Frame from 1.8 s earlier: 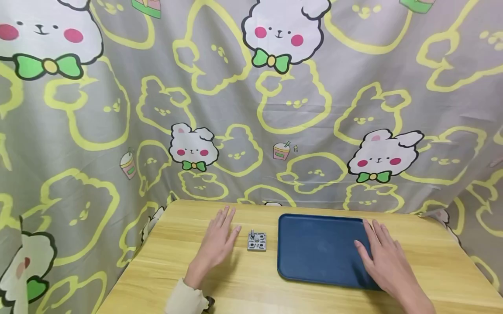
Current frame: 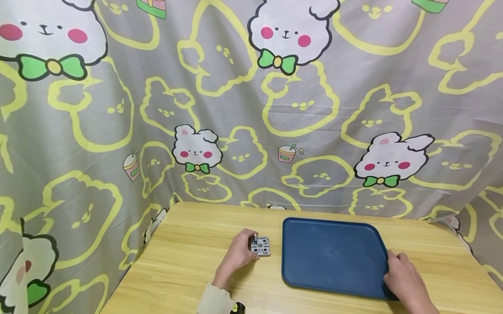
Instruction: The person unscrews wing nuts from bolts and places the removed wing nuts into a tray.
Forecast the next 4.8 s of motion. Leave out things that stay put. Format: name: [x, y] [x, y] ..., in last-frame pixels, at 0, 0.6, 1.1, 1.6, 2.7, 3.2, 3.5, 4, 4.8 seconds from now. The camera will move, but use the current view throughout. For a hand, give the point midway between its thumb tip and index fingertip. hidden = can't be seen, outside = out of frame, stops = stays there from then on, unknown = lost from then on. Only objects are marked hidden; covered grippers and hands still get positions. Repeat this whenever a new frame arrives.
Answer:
dark blue tray: [336, 256] [337, 257] [331, 255] [323, 252] [307, 246] stops
gray square plate with bolt: [261, 247] [259, 248] [259, 239] [257, 235] [258, 235] [260, 235] [263, 236] [273, 238] [291, 249]
black wing nut: [255, 242] [254, 242] [257, 232] [257, 227] [263, 227] [265, 227] [268, 229] [279, 231] [297, 244]
left hand: [258, 249] [257, 250] [258, 240] [255, 234] [258, 235] [260, 235] [264, 236] [274, 240] [292, 252]
right hand: [393, 265] [394, 266] [388, 265] [381, 260] [359, 250] [356, 248] [356, 249] [332, 239] [304, 243]

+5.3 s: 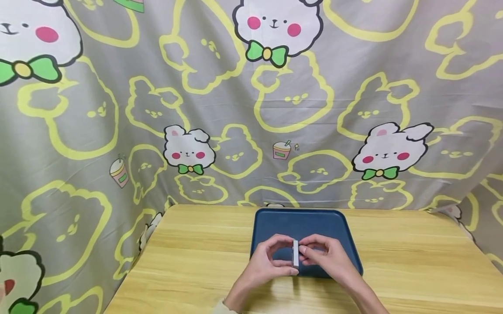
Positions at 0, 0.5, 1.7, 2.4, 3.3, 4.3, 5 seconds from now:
gray square plate with bolt: [296, 256] [295, 256] [286, 249] [293, 257] [291, 254] [288, 251] [293, 256]
black wing nut: [301, 251] [301, 249] [292, 242] [298, 251] [296, 249] [293, 243] [298, 250]
left hand: [297, 258] [297, 257] [289, 251] [295, 258] [293, 255] [290, 253] [294, 258]

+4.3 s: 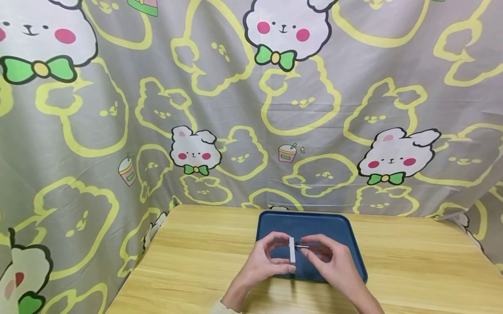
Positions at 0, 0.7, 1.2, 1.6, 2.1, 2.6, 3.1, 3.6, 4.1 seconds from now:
right hand: [301, 249] [303, 252] [299, 255] [300, 257] [301, 246] [303, 247] [302, 251] [299, 255] [299, 259]

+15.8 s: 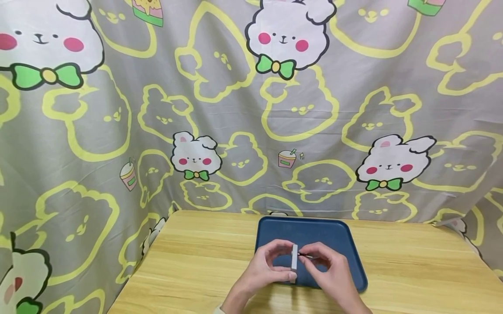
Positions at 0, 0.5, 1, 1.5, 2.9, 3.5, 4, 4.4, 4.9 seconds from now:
right hand: [300, 258] [301, 262] [302, 254] [306, 251] [302, 260] [300, 259] [308, 249] [306, 254] [305, 257]

